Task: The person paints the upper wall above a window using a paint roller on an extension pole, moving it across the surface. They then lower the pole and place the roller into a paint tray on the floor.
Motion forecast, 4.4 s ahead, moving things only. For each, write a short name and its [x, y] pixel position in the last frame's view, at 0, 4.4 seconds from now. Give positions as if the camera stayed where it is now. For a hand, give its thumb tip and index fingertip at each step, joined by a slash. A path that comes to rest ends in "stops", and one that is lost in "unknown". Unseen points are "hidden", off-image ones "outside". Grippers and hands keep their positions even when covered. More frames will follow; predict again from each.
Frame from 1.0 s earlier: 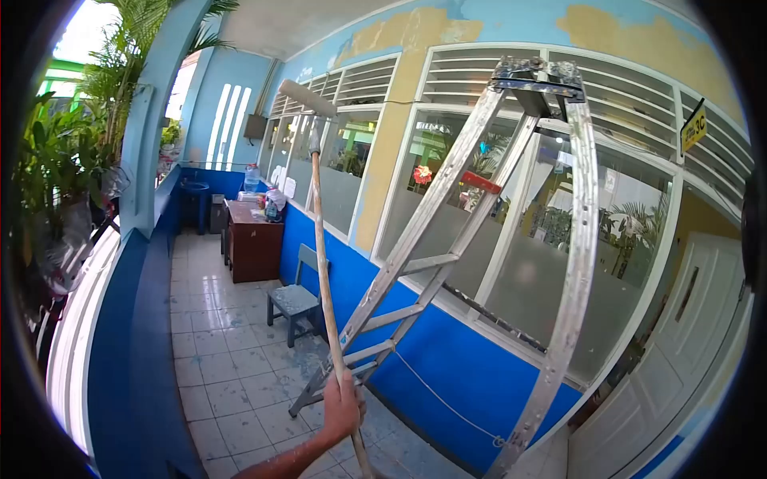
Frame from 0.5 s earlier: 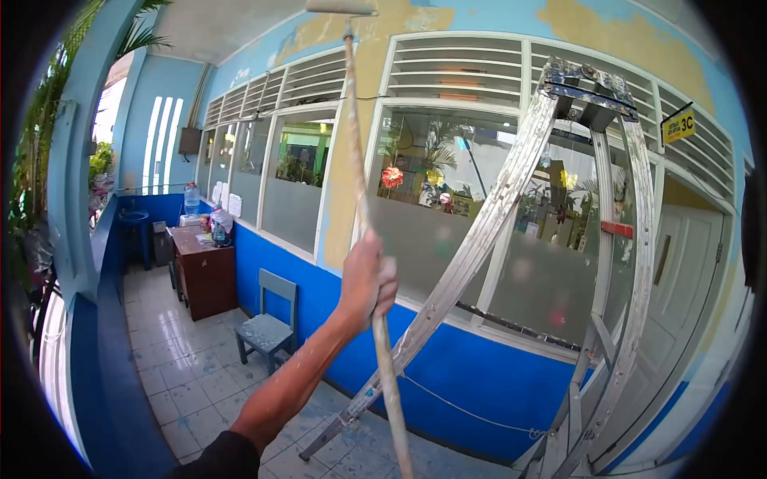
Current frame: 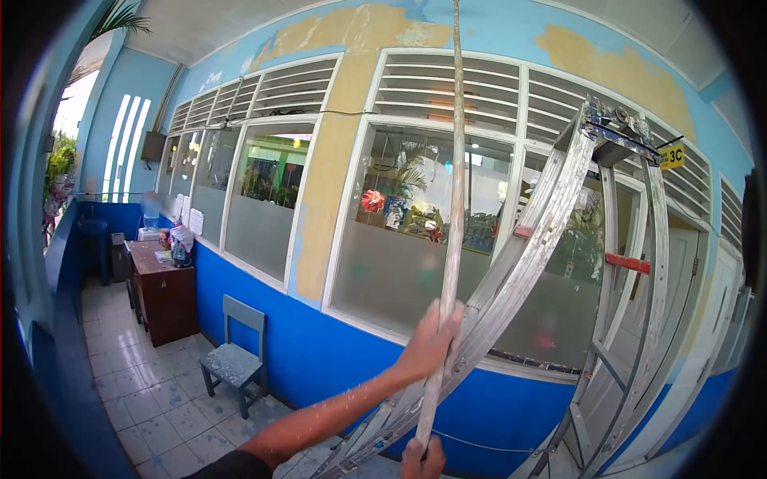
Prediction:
paint roller on wooden extension pole: [457, 216] [377, 211]
left hand: [458, 312]/[455, 317] [357, 307]/[359, 312]
right hand: [413, 443]/[418, 435] [316, 419]/[314, 427]

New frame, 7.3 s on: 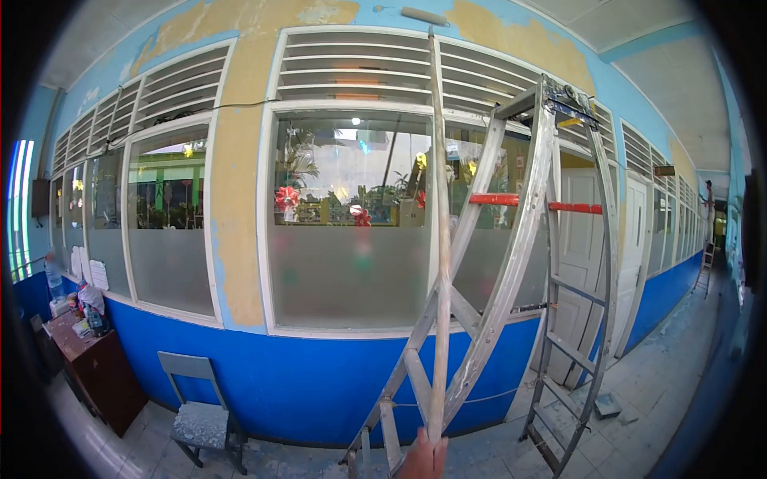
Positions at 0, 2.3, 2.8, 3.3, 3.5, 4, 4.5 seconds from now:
paint roller on wooden extension pole: hidden hidden hidden [481, 222] [493, 229] [494, 235] [473, 229]

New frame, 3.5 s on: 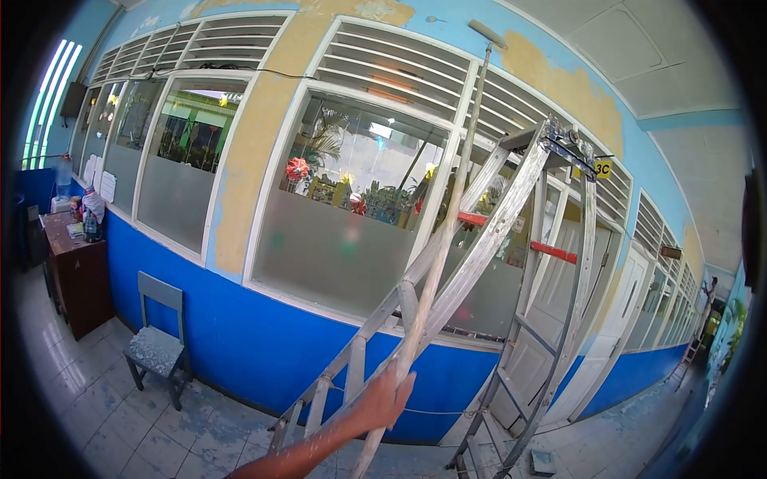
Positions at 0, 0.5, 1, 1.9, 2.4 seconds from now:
paint roller on wooden extension pole: [447, 237] [442, 240] [427, 231] [426, 218] [432, 222]
left hand: [418, 371]/[405, 365] [430, 321]/[419, 327] [417, 339]/[410, 343] [424, 300]/[413, 315] [416, 318]/[407, 312]
right hand: [354, 470]/outside [348, 463]/[337, 477] [354, 467]/outside [365, 452]/[362, 459] [320, 466]/[329, 457]

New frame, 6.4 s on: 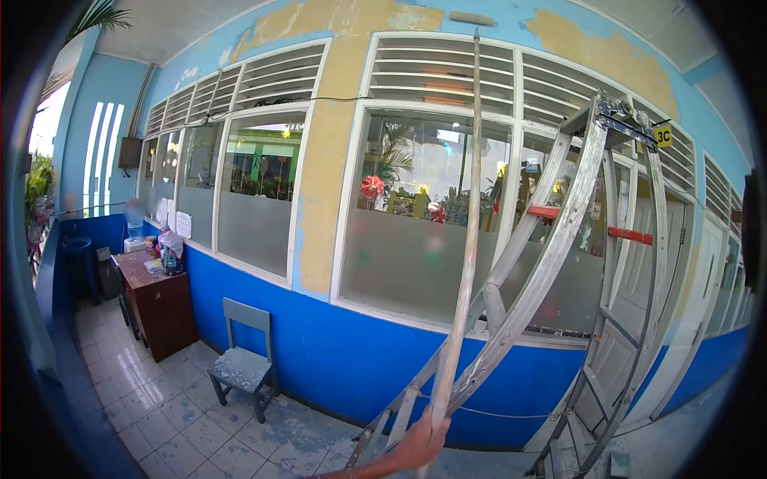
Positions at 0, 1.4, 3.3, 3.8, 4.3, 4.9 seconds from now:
paint roller on wooden extension pole: hidden [439, 225] [449, 193] [490, 197] [521, 223] [512, 194]

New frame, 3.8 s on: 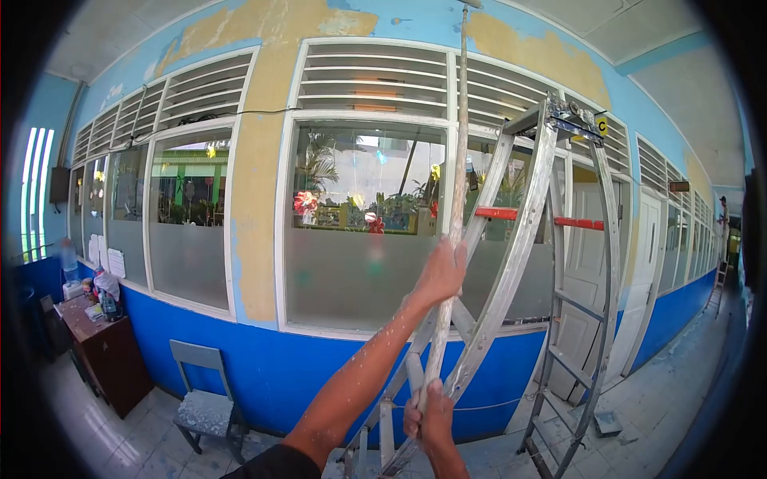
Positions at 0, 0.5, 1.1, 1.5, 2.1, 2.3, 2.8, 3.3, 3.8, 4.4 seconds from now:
paint roller on wooden extension pole: [458, 210] [491, 232] [481, 205] [465, 209] [442, 214] [436, 197] [388, 198] [358, 187] [404, 187] [469, 187]
left hand: [465, 241]/[454, 252] [502, 330]/[488, 337] [486, 251]/[475, 263] unknown
right hand: [436, 383]/[414, 404] [464, 459]/[446, 478] [482, 393]/[471, 418] unknown

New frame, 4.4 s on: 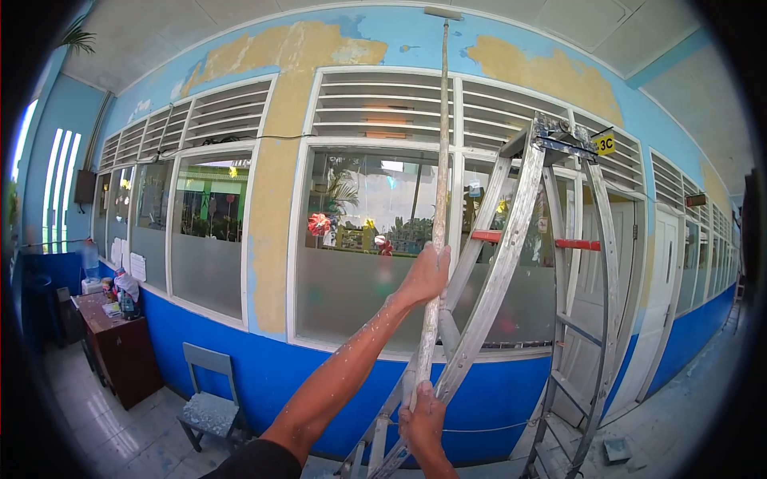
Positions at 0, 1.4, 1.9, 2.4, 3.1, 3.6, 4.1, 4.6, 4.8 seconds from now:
paint roller on wooden extension pole: [441, 210] [489, 243] [489, 252] [516, 233] [523, 210] [479, 254] [464, 268] [454, 278] [460, 284]
left hand: [447, 258]/[438, 271] [490, 263]/[489, 294] [488, 282]/[487, 312] [521, 253]/[505, 263] [525, 225]/[515, 245] [487, 352]/[482, 359] [452, 429]/[443, 416] [434, 465]/[422, 460] outside/[426, 471]
right hand: [423, 392]/[404, 410] [442, 445]/[452, 425] [425, 460]/[434, 444] [455, 426]/[459, 404] [463, 398]/[458, 377] outside outside [432, 475]/[421, 476] [433, 477]/[422, 478]

